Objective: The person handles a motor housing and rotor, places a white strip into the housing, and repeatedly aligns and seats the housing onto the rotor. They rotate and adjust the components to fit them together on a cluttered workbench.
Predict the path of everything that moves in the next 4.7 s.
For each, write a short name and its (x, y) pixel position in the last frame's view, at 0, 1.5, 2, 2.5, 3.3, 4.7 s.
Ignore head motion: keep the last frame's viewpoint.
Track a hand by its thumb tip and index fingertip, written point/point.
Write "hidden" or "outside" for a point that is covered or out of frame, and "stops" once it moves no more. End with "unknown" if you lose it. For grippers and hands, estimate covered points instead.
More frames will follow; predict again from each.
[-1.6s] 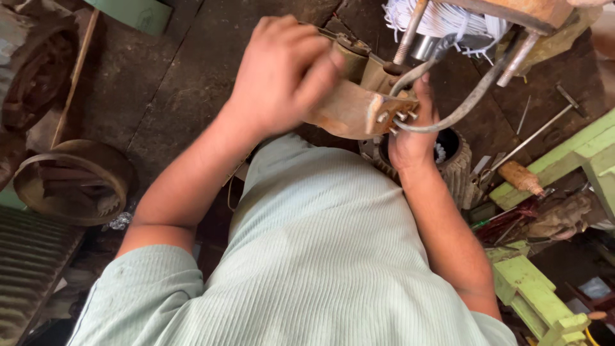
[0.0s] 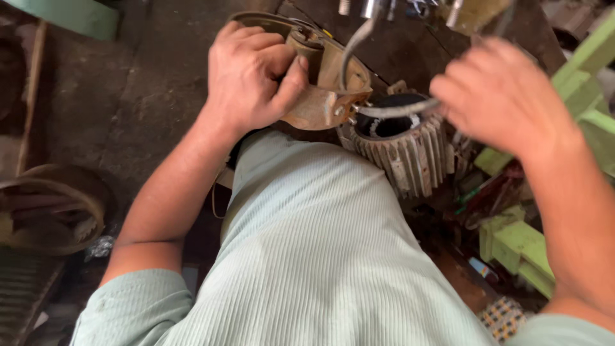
rusty round motor end cover: (307, 75) (300, 112) hidden hidden hidden (288, 94)
thick grey power cable: (428, 104) hidden hidden hidden hidden (371, 32)
left hand: (295, 65)/(274, 79) (307, 143)/(292, 137) unknown
right hand: (432, 115)/(453, 104) (408, 70)/(413, 62) (434, 182)/(446, 164) (426, 206)/(437, 194) (475, 189)/(483, 189) (430, 171)/(435, 156)

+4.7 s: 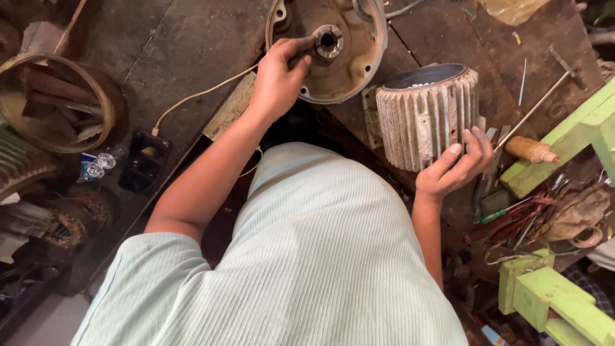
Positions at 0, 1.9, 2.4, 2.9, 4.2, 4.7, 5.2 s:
rusty round motor end cover: (327, 46) hidden hidden hidden (336, 58) (326, 56) (325, 62)
right hand: (459, 144)/(465, 132) (454, 177)/(461, 178) (448, 173)/(454, 174) (448, 174)/(453, 172) (484, 157)/(493, 147) (421, 122)/(447, 103) (423, 123)/(446, 106)

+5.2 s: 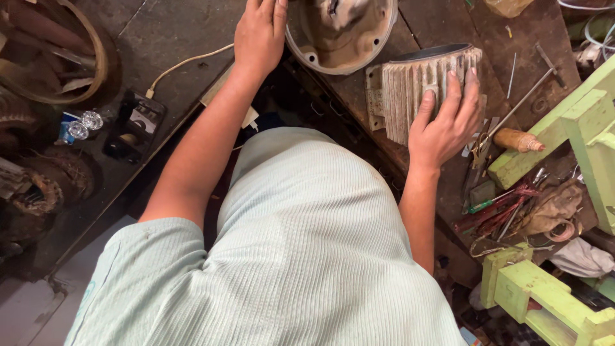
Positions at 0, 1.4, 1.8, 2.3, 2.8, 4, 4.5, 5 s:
rusty round motor end cover: (338, 24) (339, 18) (339, 18) (339, 18) (339, 18) (349, 25) (356, 22) (337, 12)
left hand: (282, 3)/outside outside outside (185, 1)/outside (250, 6)/outside (331, 21)/(332, 15) (339, 34)/(334, 13) (338, 80)/(329, 68)
right hand: (430, 90)/(452, 75) (432, 90)/(453, 75) (432, 89)/(454, 75) (434, 91)/(455, 75) (434, 90)/(455, 75) (425, 92)/(451, 74) (417, 101)/(454, 73) (409, 43)/(417, 8)

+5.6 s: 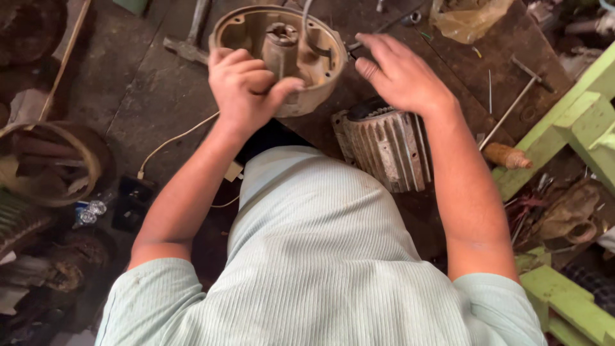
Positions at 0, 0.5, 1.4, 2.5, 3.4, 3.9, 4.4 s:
rusty round motor end cover: (281, 58) (283, 75) (336, 73) (335, 74) (333, 82) (327, 76) (324, 79)
thick grey power cable: (389, 26) (442, 23) (478, 43) (459, 59) (464, 43) (464, 49) (448, 59)
left hand: (305, 85)/(266, 93) (267, 75)/(250, 91) (294, 90)/(293, 94) (318, 145)/(309, 118) (314, 96)/(292, 92) (335, 113)/(317, 113) (316, 136)/(299, 107)
right hand: (360, 66)/(362, 35) (367, 81)/(380, 73) (379, 113)/(411, 109) (372, 122)/(399, 112) (376, 118)/(410, 106) (376, 119)/(403, 108) (372, 117)/(404, 111)

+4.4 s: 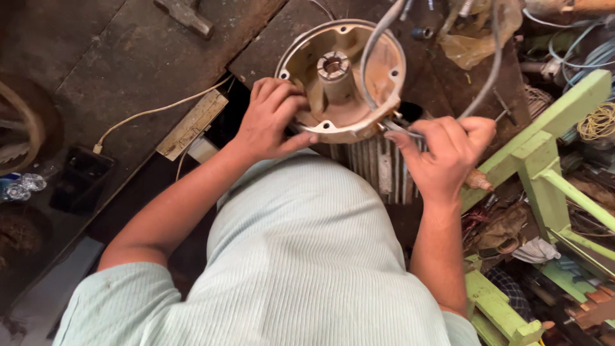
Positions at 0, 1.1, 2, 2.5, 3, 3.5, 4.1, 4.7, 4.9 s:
rusty round motor end cover: (339, 82) (342, 78) (349, 83) (345, 86) (344, 91) (341, 85) (367, 71) (394, 38) (371, 14)
thick grey power cable: (480, 96) (477, 96) (467, 102) (462, 101) (457, 99) (476, 78) (466, 140) (610, 104) (574, 122)
left hand: (320, 139)/(307, 106) (307, 125)/(289, 93) (333, 99)/(328, 71) (325, 93)/(326, 68) (311, 81)/(303, 73) (339, 130)/(320, 118) (352, 23)/(323, 47) (383, 35)/(370, 24) (411, 67)/(395, 48)
right hand: (387, 134)/(415, 132) (416, 116)/(422, 135) (416, 115)/(419, 137) (416, 112)/(419, 119) (480, 117)/(492, 93) (507, 88)/(468, 97) outside/(614, 155) outside/(569, 134) (582, 142)/(532, 154)

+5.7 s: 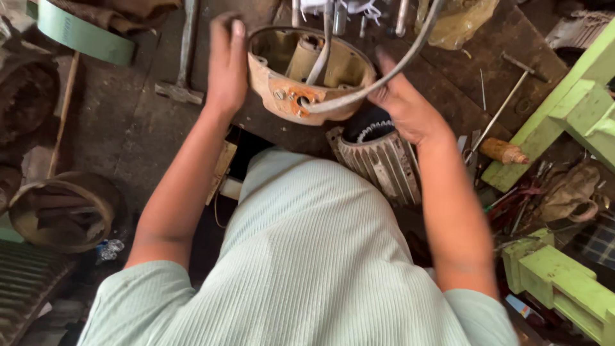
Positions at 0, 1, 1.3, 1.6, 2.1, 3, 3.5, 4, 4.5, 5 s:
rusty round motor end cover: (309, 77) (336, 93) (332, 89) (334, 86) (330, 80) (320, 108) (325, 124) (311, 127) (329, 162) (331, 154)
left hand: (231, 27)/(243, 17) (267, 55)/(284, 46) (264, 42)/(282, 34) (261, 36)/(279, 30) (260, 30)/(284, 26) (251, 83)/(271, 85) (248, 72)/(289, 73) (310, 177)/(284, 148) (269, 259)/(267, 187) (218, 193)/(246, 183)
right hand: (369, 92)/(380, 54) (420, 85)/(388, 95) (423, 83)/(385, 89) (424, 69)/(388, 68) (421, 43)/(397, 38) (409, 71)/(386, 90) (394, 123)/(385, 129) (329, 73)/(301, 69) (342, 114)/(284, 105) (341, 119)/(301, 91)

